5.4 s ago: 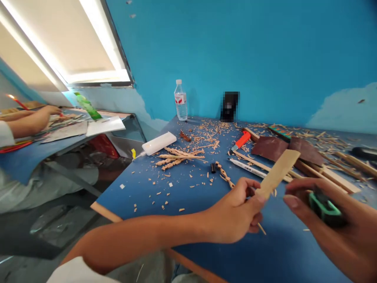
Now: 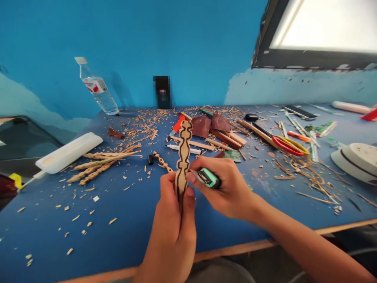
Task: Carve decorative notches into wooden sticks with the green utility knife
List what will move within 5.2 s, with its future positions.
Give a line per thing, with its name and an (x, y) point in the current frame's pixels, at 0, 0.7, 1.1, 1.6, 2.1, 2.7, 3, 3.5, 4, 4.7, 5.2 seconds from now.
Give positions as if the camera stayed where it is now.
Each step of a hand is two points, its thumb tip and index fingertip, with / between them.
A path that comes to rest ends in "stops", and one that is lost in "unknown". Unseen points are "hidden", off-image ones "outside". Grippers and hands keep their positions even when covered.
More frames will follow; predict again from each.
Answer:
flat wooden stick with black drawn pattern: (183, 167) (199, 174) (140, 181) (176, 189) (183, 174) (181, 160) (171, 151) (169, 146) (151, 166) (187, 194) (175, 182)
green utility knife: (207, 178) (226, 175) (240, 166) (201, 190) (199, 194) (192, 172) (181, 159) (179, 149) (221, 170) (215, 171) (222, 161)
left hand: (191, 185)/(189, 186) (210, 191)/(207, 197) (148, 184)/(147, 184) (178, 192)/(184, 195) (201, 194)/(196, 198) (194, 171)/(192, 182) (183, 159)/(181, 165) (184, 152)/(183, 152) (162, 174)/(158, 178) (192, 196)/(195, 189) unknown
right hand: (195, 182)/(193, 182) (207, 188)/(216, 191) (227, 174)/(222, 175) (207, 191)/(203, 190) (200, 196)/(200, 194) (195, 175)/(197, 176) (187, 158)/(189, 160) (181, 161)/(185, 152) (196, 184)/(208, 180) (220, 165)/(199, 165) (214, 160)/(210, 156)

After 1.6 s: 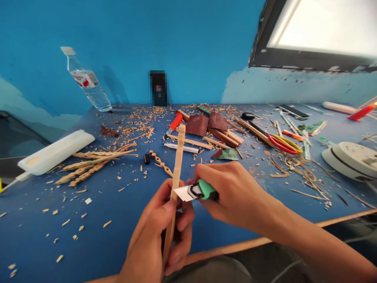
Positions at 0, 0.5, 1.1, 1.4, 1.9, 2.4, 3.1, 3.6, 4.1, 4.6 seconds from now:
flat wooden stick with black drawn pattern: (175, 191) (182, 175) (180, 161) (169, 151) (167, 145) (148, 167) (186, 196) (173, 183) (164, 174) (159, 171)
green utility knife: (200, 190) (198, 194) (190, 172) (179, 159) (177, 148) (222, 171) (214, 171) (221, 160) (179, 174) (173, 185)
left hand: (178, 194)/(183, 196) (202, 196)/(195, 199) (194, 171)/(191, 182) (181, 159)/(179, 165) (182, 151)/(181, 151) (161, 176)/(156, 180) (191, 198)/(194, 190) unknown
right hand: (206, 192)/(202, 191) (199, 197)/(199, 195) (194, 175)/(195, 175) (185, 158)/(187, 160) (179, 160)/(182, 151) (197, 186)/(209, 181) (219, 164)/(198, 165) (212, 159)/(208, 155) (174, 179)/(180, 174) (166, 192)/(172, 189)

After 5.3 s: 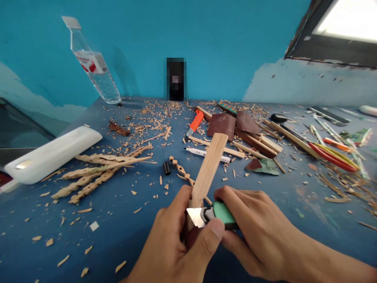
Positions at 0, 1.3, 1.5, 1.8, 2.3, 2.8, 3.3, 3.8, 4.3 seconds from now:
flat wooden stick with black drawn pattern: (200, 193) (197, 184) (211, 191) (208, 192) (205, 199) (214, 199) (225, 195) (213, 195) (215, 189)
green utility knife: (218, 215) (238, 196) (240, 195) (245, 200) (252, 178) (287, 153) (326, 193) (227, 211) (228, 211)
left hand: (223, 216)/(208, 217) (201, 194)/(202, 191) (219, 205)/(220, 201) (215, 205)/(217, 203) (213, 203)/(221, 195) (216, 205)/(211, 205) (226, 203)/(230, 216) (231, 232)/(221, 198) (225, 214)/(221, 205)
right hand: (214, 226)/(216, 217) (222, 207)/(231, 207) (220, 205)/(222, 202) (232, 205)/(229, 204) (235, 181)/(244, 168) (254, 164)/(253, 155) (283, 179)/(284, 178) (239, 211)/(233, 209) (241, 214)/(235, 212)

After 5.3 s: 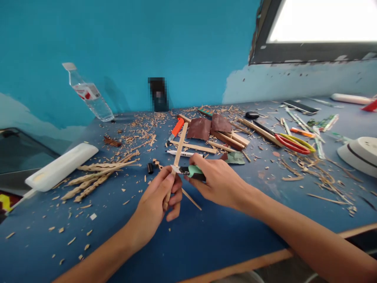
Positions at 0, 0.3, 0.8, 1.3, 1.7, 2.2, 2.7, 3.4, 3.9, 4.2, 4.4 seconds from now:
flat wooden stick with black drawn pattern: (176, 167) (172, 169) (176, 171) (176, 172) (173, 171) (170, 170) (183, 179) (176, 174) (180, 176) (179, 174) (177, 173)
green utility knife: (193, 172) (196, 181) (192, 186) (190, 187) (188, 184) (191, 184) (201, 175) (213, 156) (196, 190) (194, 189) (192, 186)
left hand: (178, 173)/(177, 181) (178, 180)/(176, 183) (187, 188)/(183, 186) (183, 191)/(181, 192) (184, 182)/(181, 194) (184, 181)/(176, 186) (185, 187)/(187, 193) (178, 182)/(187, 187) (186, 190)/(188, 192) (188, 193)/(185, 195) (188, 189)/(183, 195)
right hand: (190, 176)/(192, 171) (191, 189)/(193, 178) (185, 194)/(192, 192) (183, 191)/(191, 191) (182, 189)/(190, 184) (181, 190)/(190, 185) (186, 180)/(193, 186) (204, 159)/(203, 157) (199, 189)/(197, 189) (201, 190)/(194, 186) (200, 185)/(195, 182)

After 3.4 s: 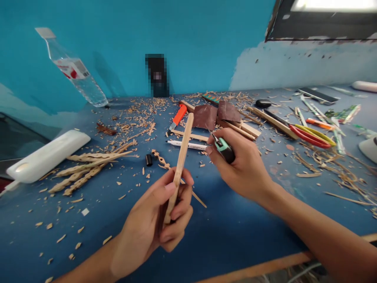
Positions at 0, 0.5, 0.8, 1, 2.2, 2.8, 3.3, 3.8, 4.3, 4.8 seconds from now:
flat wooden stick with black drawn pattern: (179, 169) (183, 171) (181, 168) (179, 167) (159, 144) (158, 152) (160, 159) (161, 160) (162, 160) (158, 163)
green utility knife: (223, 148) (201, 186) (199, 185) (196, 181) (235, 155) (219, 167) (215, 172) stops
left hand: (181, 179)/(193, 185) (191, 189)/(193, 191) (193, 191)/(189, 192) (192, 187)/(186, 192) (149, 156)/(154, 157) (157, 157)/(163, 148) (159, 164)/(168, 153) (162, 165)/(169, 163) (163, 165)/(170, 161) (162, 164)/(166, 161)
right hand: (212, 151)/(211, 148) (204, 185)/(202, 185) (206, 186)/(198, 181) (205, 181)/(199, 176) (203, 152)/(215, 152) (191, 182)/(207, 177) (189, 183)/(206, 184) (190, 183)/(203, 183) (190, 182)/(203, 183) (191, 184)/(203, 179)

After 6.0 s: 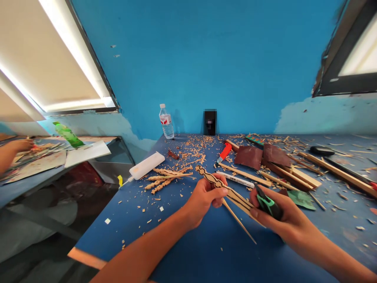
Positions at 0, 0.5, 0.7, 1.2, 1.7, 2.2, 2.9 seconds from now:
flat wooden stick with black drawn pattern: (224, 189) (227, 187) (224, 186) (245, 194) (241, 193) (233, 187) (237, 194)
green utility knife: (267, 204) (264, 211) (267, 209) (257, 217) (251, 217) (239, 202) (262, 201)
left hand: (230, 187)/(227, 188) (233, 187)/(234, 192) (231, 185)/(231, 190) (269, 232)/(252, 212) (256, 217)/(248, 217) (253, 197)/(239, 213) (242, 204)/(239, 209)
right hand: (247, 208)/(256, 212) (243, 220)/(252, 218) (247, 210)/(255, 218) (262, 220)/(254, 215) (249, 214)/(250, 212) (250, 202)/(245, 198) (244, 200)/(247, 201)

